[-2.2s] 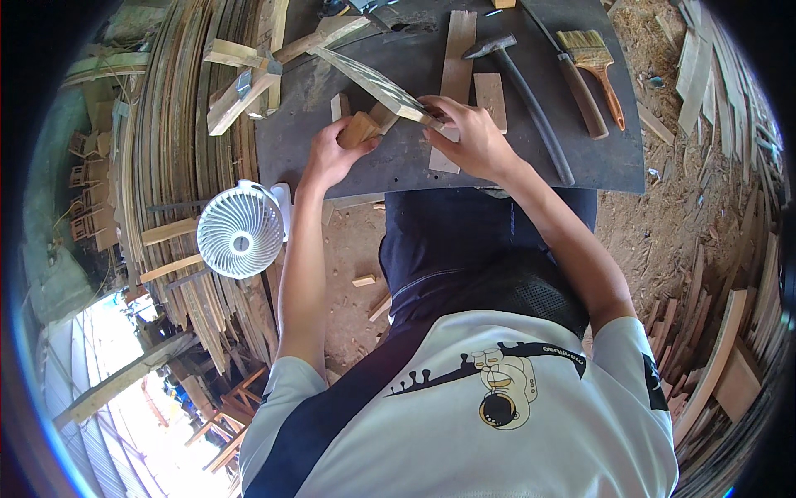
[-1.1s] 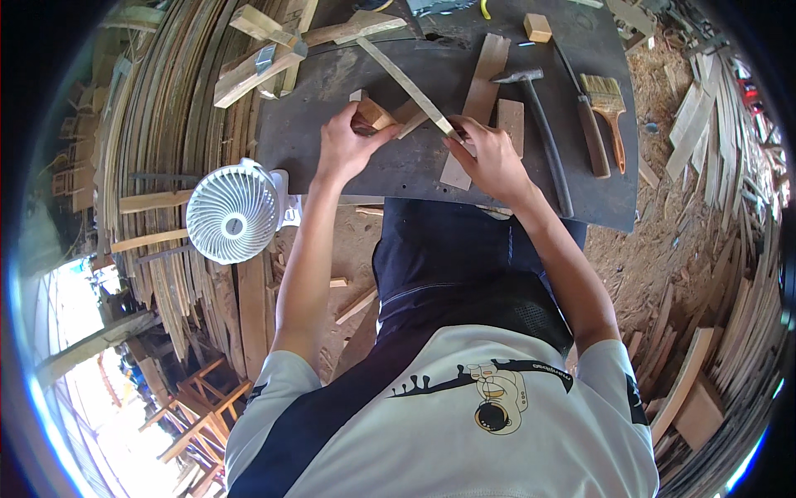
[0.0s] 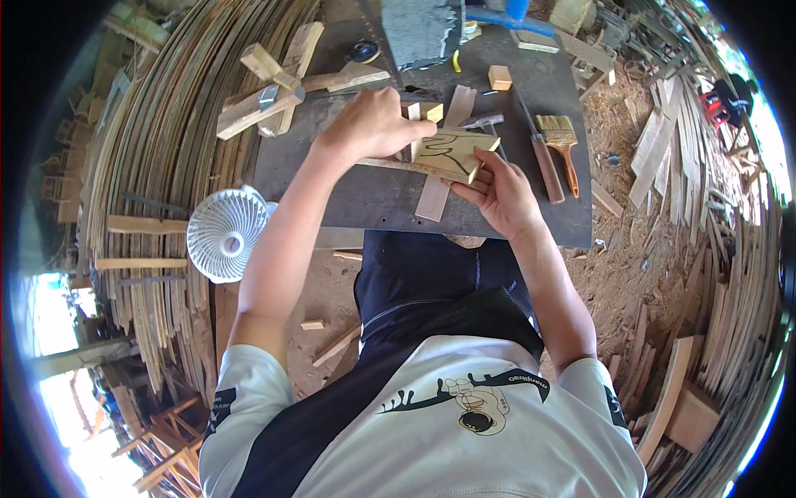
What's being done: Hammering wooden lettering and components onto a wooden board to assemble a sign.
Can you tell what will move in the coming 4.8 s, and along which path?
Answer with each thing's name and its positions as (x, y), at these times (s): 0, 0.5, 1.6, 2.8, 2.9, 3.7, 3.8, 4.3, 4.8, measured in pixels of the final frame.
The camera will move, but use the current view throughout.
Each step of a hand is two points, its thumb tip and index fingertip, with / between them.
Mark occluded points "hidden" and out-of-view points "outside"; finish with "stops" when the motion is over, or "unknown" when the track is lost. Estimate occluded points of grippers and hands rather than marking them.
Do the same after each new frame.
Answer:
square wooden board with black outline and attached post: (450, 153) (453, 163) (492, 190) (509, 64) (540, 58) (500, 130) (493, 133) (503, 140) (506, 141)
golden-brown rectangular wooden block: (429, 112) (445, 121) hidden hidden hidden (520, 45) (520, 54) (531, 56) (534, 71)
left hand: (432, 129)/(393, 128) (439, 134)/(412, 127) (467, 175)/(447, 165) (492, 49)/(469, 32) (495, 21)/(471, 9) (463, 17)/(476, 39) (464, 14)/(469, 25) (497, 1)/(487, 29) (519, 21)/(499, 37)
right hand: (482, 148)/(458, 157) (485, 167)/(462, 174) unknown

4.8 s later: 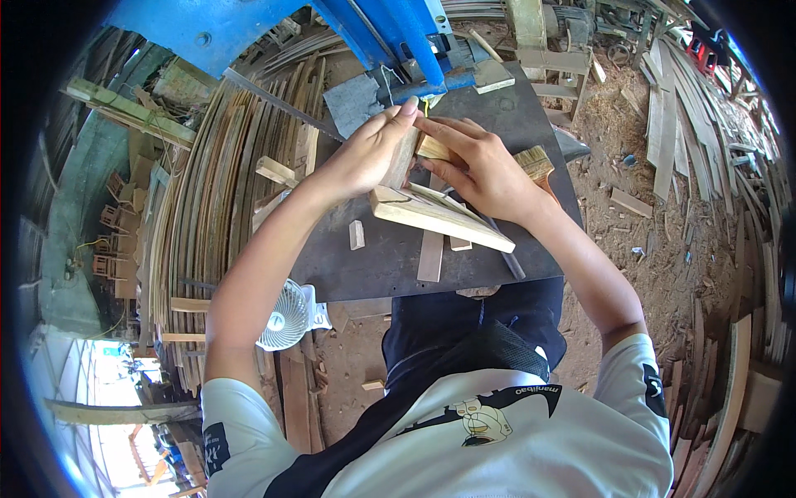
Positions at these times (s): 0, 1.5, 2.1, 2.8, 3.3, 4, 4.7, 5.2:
square wooden board with black outline and attached post: (438, 214) (398, 284) (405, 245) (461, 252) (445, 251) (394, 223) (389, 205) (388, 211)
golden-brown rectangular wooden block: (434, 148) (437, 230) (445, 241) (500, 256) (482, 252) (434, 221) (413, 214) (407, 217)
silver strip of brad nails: (289, 198) (289, 198) (289, 198) (289, 198) (288, 197) (318, 202) (375, 214) (387, 218)
left hand: (412, 107)/(420, 117) (376, 231)/(395, 117) (377, 254)/(367, 161) (360, 266)/(355, 258) (289, 194)/(282, 198) (279, 185)/(276, 192) (366, 209)/(368, 223) (377, 215)/(374, 226)
right hand: (432, 163)/(419, 114) (432, 260)/(397, 201) (438, 269)/(425, 228) (484, 266)/(505, 228) (468, 264)/(483, 226) (422, 231)/(426, 196) (410, 223)/(404, 193) (407, 226)/(397, 198)

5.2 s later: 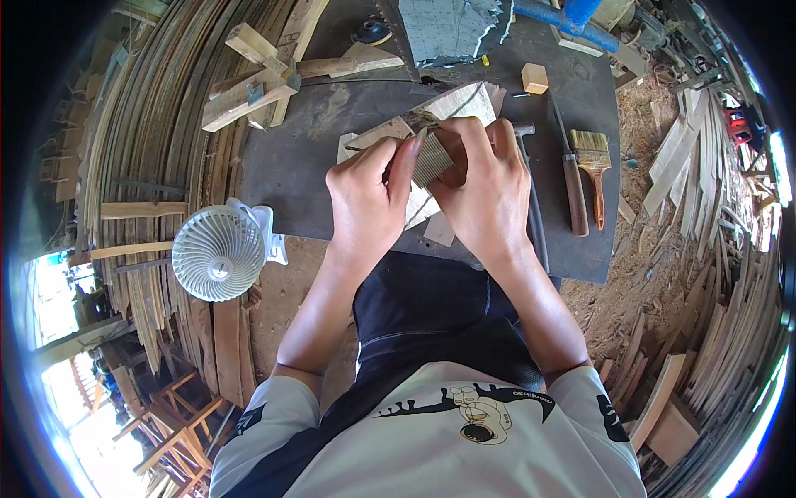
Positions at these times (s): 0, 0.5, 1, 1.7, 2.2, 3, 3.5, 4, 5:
square wooden board with black outline and attached post: (425, 143) (429, 145) (433, 152) (431, 152) (441, 167) (426, 201) (426, 212) stops
golden-brown rectangular wooden block: (453, 162) (452, 166) (462, 172) (483, 184) (493, 185) (421, 211) (418, 125) (422, 115) (424, 120)
silver strip of brad nails: (430, 159) (432, 157) (440, 166) (391, 200) (357, 196) (352, 191) stops
left hand: (413, 147)/(401, 161) (415, 141)/(405, 154) (423, 152)/(413, 166) (366, 192)/(371, 198) (348, 186)/(348, 201) (416, 209)/(403, 172) (403, 211)/(389, 191) (405, 207)/(391, 192) (402, 204)/(388, 191)
right hand: (444, 172)/(451, 132) (445, 173)/(450, 132) (450, 183)/(454, 143) (457, 184)/(483, 147) (469, 182)/(505, 148) (423, 214)/(412, 180) (404, 130)/(417, 109) (416, 120)/(429, 99) (573, 188)/(588, 185)

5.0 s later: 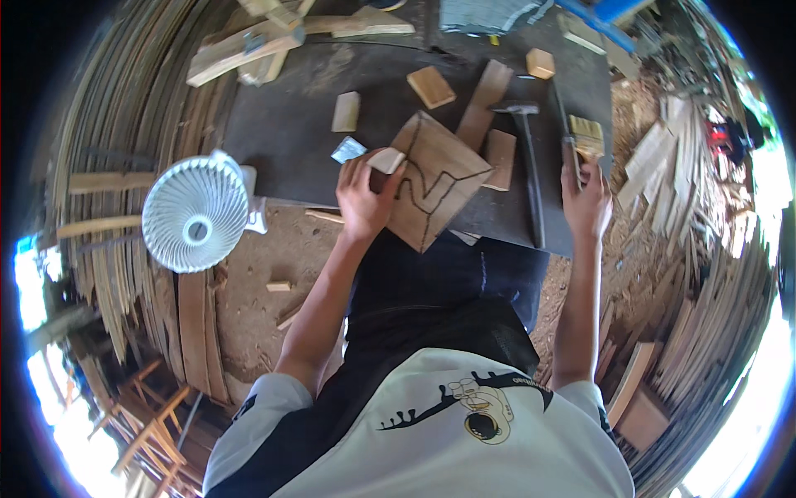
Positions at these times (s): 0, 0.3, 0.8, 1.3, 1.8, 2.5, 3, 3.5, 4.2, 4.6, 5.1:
square wooden board with black outline and attached post: (429, 181) (425, 179) (413, 215) (410, 215) (410, 239) (416, 217) (429, 201) stops
wooden-handled chisel: (570, 156) (565, 158) (636, 182) (566, 196) (496, 171) (523, 169) (678, 197) (644, 170) (560, 129) (559, 143) (560, 138)
left hand: (398, 170)/(384, 156) (396, 163)/(389, 148) (402, 197)/(421, 166) (426, 199)/(413, 174) (434, 222)/(414, 198) (432, 202)/(418, 181) (426, 176)/(415, 158) (415, 172)/(388, 120) (546, 143)/(562, 121) (544, 147)/(559, 126) (542, 141)/(554, 124)
right hand: (566, 170)/(581, 169) (563, 179)/(577, 163) (684, 187)/(693, 190) (546, 130)/(552, 132) (451, 183)/(454, 164) (477, 159)/(486, 155) (708, 172)/(698, 172) (703, 166)/(695, 150) (585, 150)/(586, 155) (567, 27)/(569, 19) (532, 3)/outside

